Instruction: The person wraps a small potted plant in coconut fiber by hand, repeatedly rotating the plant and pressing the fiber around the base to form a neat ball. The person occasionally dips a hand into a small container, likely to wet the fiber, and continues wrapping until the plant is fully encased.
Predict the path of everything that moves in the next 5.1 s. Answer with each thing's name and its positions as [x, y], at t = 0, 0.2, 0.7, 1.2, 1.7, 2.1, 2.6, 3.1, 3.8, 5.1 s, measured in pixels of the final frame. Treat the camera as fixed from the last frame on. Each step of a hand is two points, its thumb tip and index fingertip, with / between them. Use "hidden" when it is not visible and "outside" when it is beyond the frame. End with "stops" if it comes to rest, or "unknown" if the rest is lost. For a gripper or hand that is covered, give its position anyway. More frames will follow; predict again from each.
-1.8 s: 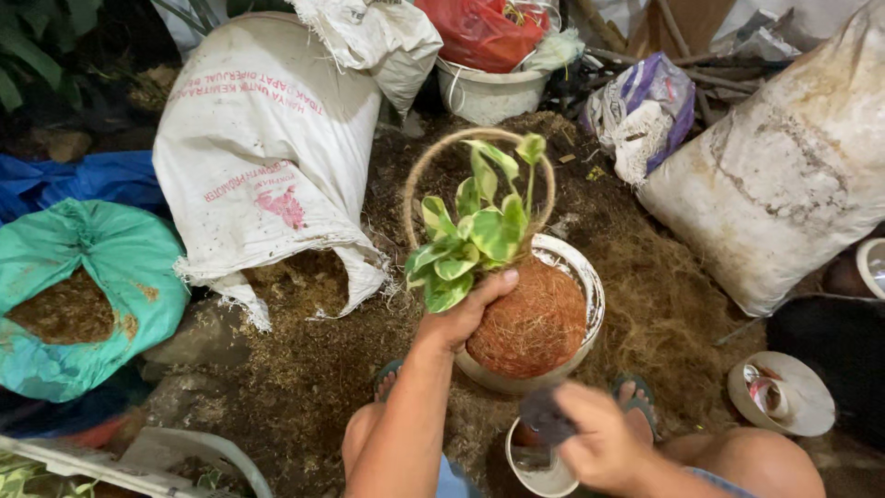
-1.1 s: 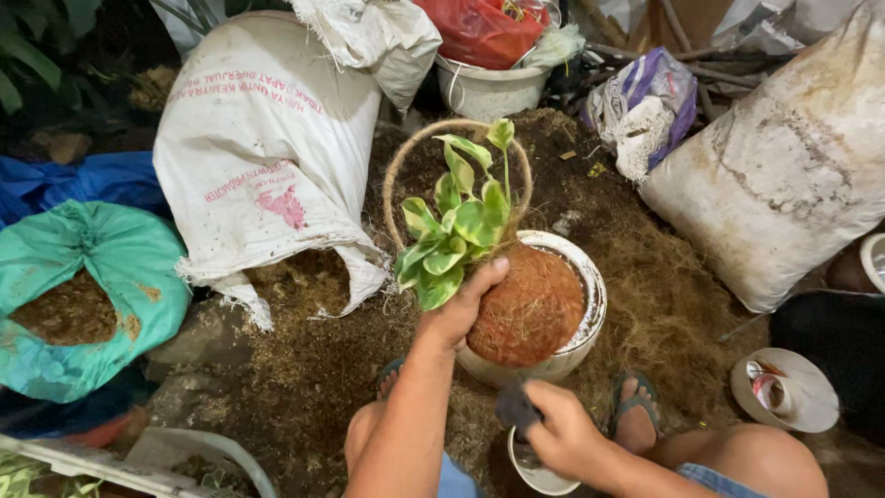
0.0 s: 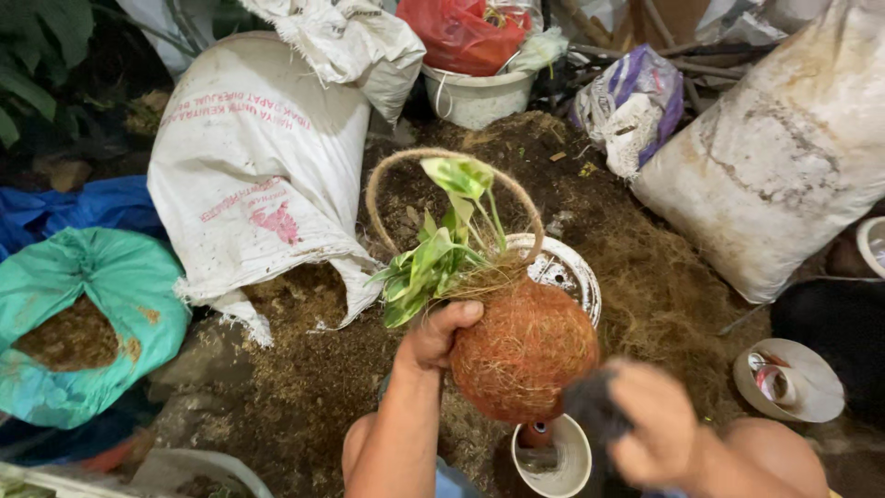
coconut fiber plant ball with rope handle: [516, 336] [541, 355] [564, 349] [569, 353] [527, 326] [556, 353] [505, 288] [578, 324] [566, 331] [564, 334]
dark gray scrubbing pad: [592, 404] [611, 308] [627, 315] [574, 295] [570, 367] [558, 299] [588, 325] [626, 296] hidden [598, 336]
left hand: [472, 307]/[498, 271] [504, 320]/[536, 292] [553, 324]/[544, 304] [522, 343]/[532, 303] [519, 302]/[492, 258] [535, 336]/[540, 297] [482, 280]/[478, 255] [590, 331]/[563, 273] [519, 284]/[544, 282] [561, 315]/[530, 272]
right hand: [605, 418]/[592, 406] [602, 317]/[589, 315] [620, 311]/[608, 308] [577, 294]/[562, 297] [582, 388]/[566, 364] [556, 309]/[546, 306] [591, 330]/[569, 337] [626, 286]/[568, 276] [634, 277]/[608, 283] [586, 327]/[580, 298]

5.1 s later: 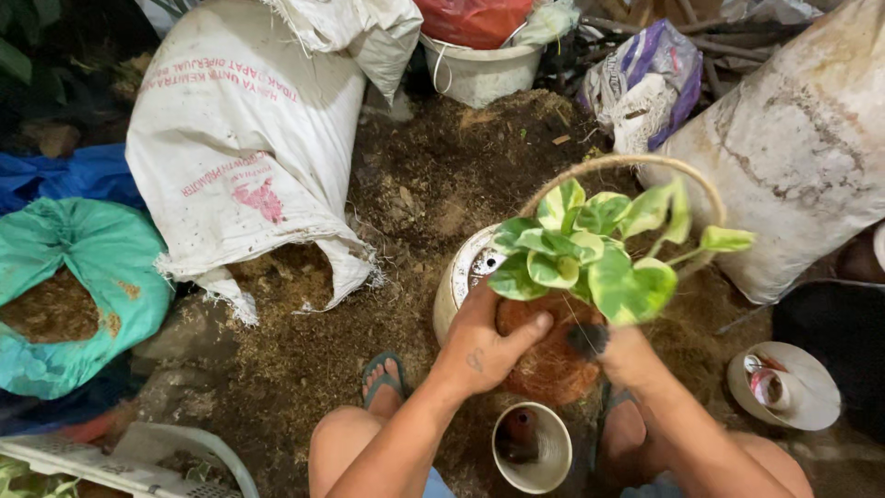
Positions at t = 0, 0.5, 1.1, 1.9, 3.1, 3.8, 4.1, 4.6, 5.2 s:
coconut fiber plant ball with rope handle: [550, 339] [551, 304] [565, 324] [563, 297] [574, 318] [568, 337] [572, 357] [577, 333] [570, 356]
dark gray scrubbing pad: [588, 339] [609, 329] [633, 326] [611, 334] [621, 331] [581, 345] [562, 351] [617, 332] [614, 312]
left hand: [543, 324]/[515, 274] [485, 315]/[483, 270] [482, 288]/[515, 282] [565, 338]/[488, 276] [516, 297]/[506, 266] [511, 292]/[507, 277] [534, 297]/[521, 268] [545, 316]/[535, 272] [572, 377]/[541, 286]
right hand: [576, 330]/[572, 298] [625, 304]/[585, 280] [606, 305]/[593, 283] [590, 330]/[606, 301] [613, 325]/[602, 305] [591, 322]/[576, 291] [590, 325]/[572, 293] [599, 318]/[589, 283] [571, 347]/[554, 312]

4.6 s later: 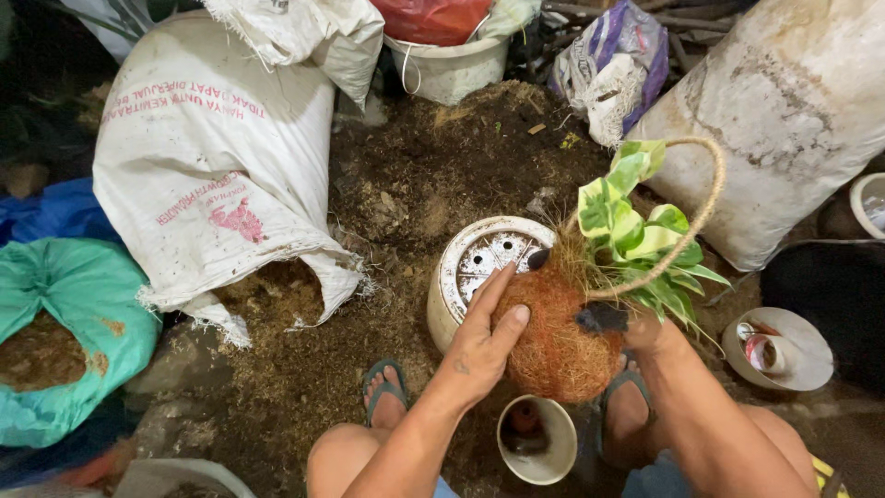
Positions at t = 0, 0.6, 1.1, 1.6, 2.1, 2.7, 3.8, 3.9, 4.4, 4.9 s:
coconut fiber plant ball with rope handle: [560, 325] [554, 350] [533, 338] [530, 370] [529, 357] [417, 262] [501, 335] [520, 356] [421, 269] [509, 333]
dark gray scrubbing pad: [600, 318] [595, 299] [590, 282] [561, 310] [565, 300] [502, 365] [674, 233] [636, 228] [507, 397] [605, 246]
left hand: [523, 314]/[511, 269] [553, 376]/[518, 283] [501, 326]/[496, 303] [503, 346]/[505, 314] [499, 332]/[500, 308] [336, 268]/[392, 234] [477, 327]/[471, 283] [478, 336]/[496, 298] [364, 278]/[391, 239] [475, 326]/[471, 289]
right hand: [581, 306]/[568, 272] [556, 338]/[536, 305] [576, 288]/[552, 271] [561, 314]/[537, 306] [578, 294]/[551, 280] [510, 367]/[498, 362] [671, 237]/[664, 228] [634, 233]/[626, 223] [511, 404]/[510, 400] [605, 254]/[594, 247]

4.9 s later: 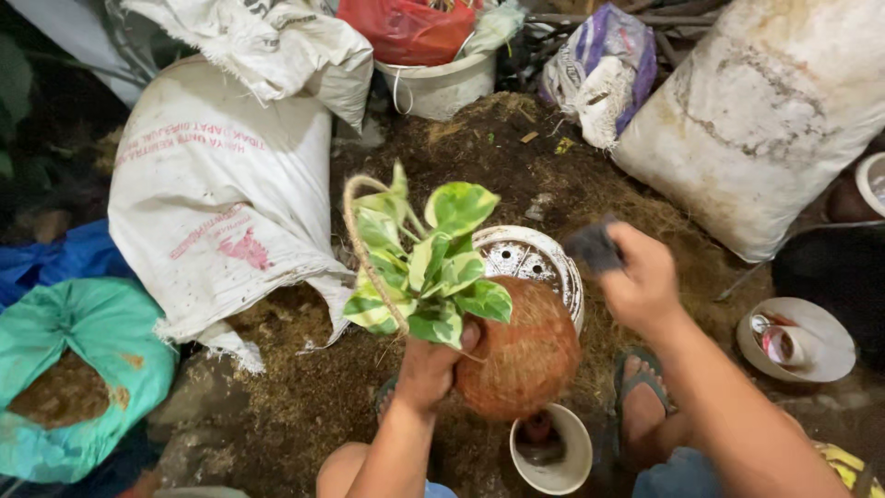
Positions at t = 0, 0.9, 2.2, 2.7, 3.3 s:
coconut fiber plant ball with rope handle: [505, 339] [526, 357] [467, 299] [482, 324] [492, 314]
dark gray scrubbing pad: [595, 246] [574, 248] [531, 408] [545, 373] [563, 329]
left hand: [471, 333]/[467, 298] [482, 360]/[486, 324] [421, 281]/[440, 280] [417, 291]/[461, 281] [464, 289]/[461, 285]
right hand: [595, 254]/[584, 249] [582, 259]/[567, 245] [542, 418]/[528, 403] [497, 344]/[490, 329] [560, 331]/[565, 328]

